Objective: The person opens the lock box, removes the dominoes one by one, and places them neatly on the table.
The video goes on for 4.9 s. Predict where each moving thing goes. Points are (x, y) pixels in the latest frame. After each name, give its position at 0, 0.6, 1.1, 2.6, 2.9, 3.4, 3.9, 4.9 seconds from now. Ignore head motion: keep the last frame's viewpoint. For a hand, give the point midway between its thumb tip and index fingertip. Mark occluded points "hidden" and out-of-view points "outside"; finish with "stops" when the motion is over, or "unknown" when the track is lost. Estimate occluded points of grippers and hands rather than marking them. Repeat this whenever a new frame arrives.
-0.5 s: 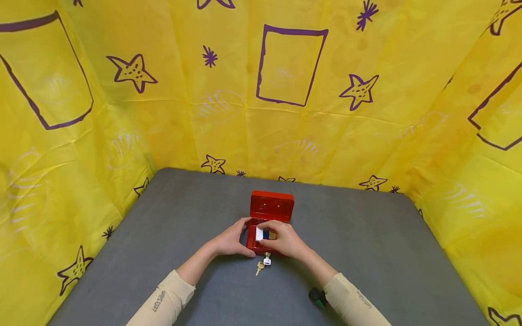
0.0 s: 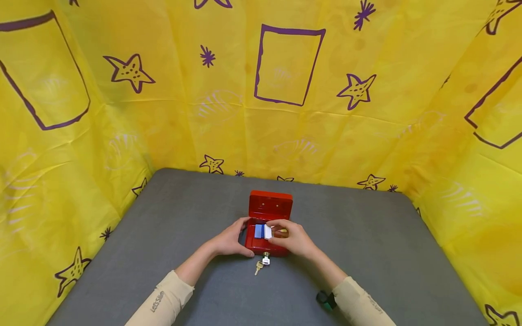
white domino: (268, 232) (280, 230) (291, 232) (293, 242) stops
right hand: (264, 235) (277, 233) (289, 234) (291, 246) (291, 246) (291, 245) (294, 242) (287, 236)

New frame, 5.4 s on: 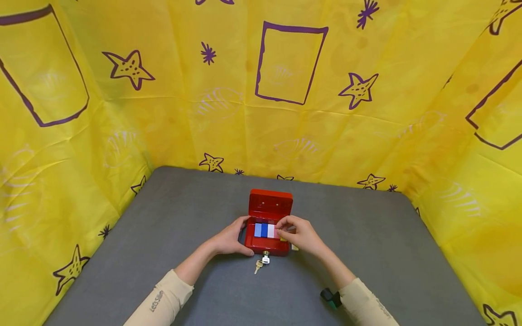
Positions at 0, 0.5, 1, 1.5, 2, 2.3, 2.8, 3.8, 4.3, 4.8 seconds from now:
right hand: (275, 233) (266, 233) (258, 234) (254, 235) (252, 236) (251, 238) (249, 241) stops

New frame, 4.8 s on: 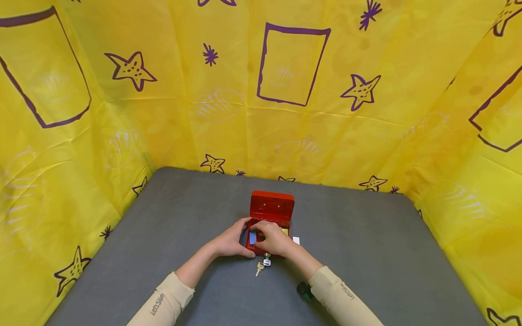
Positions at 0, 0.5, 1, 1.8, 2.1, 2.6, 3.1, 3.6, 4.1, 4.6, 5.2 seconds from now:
light blue domino: (253, 237) (254, 237) (259, 234) (273, 233) (281, 233) (294, 234) (303, 240) (305, 244) stops
right hand: (248, 239) (250, 238) (255, 236) (270, 235) (278, 234) (291, 236) (299, 241) (302, 246) stops

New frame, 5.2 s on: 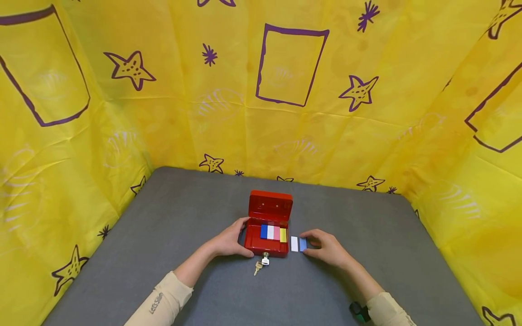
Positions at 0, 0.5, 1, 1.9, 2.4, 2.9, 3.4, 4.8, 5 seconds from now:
right hand: (300, 246) (300, 242) (296, 236) (276, 229) (267, 229) (260, 232) (257, 235) (252, 240) (250, 240)

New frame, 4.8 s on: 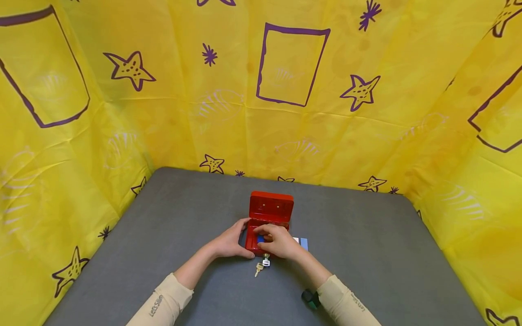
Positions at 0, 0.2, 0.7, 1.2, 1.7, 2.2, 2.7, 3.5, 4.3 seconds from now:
right hand: (252, 241) (251, 241) (249, 241) (247, 241) (250, 237) (249, 239) (249, 240) (253, 240) (264, 235)

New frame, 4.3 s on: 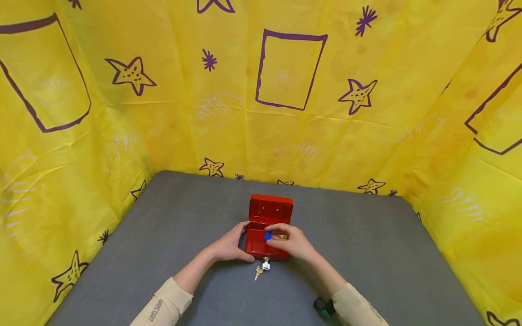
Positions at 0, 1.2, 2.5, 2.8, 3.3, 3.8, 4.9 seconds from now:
dark blue domino: (268, 236) (294, 236) (312, 247) (312, 247) stops
right hand: (264, 238) (291, 239) (309, 249) (309, 250) (309, 251) (308, 251) (309, 244)

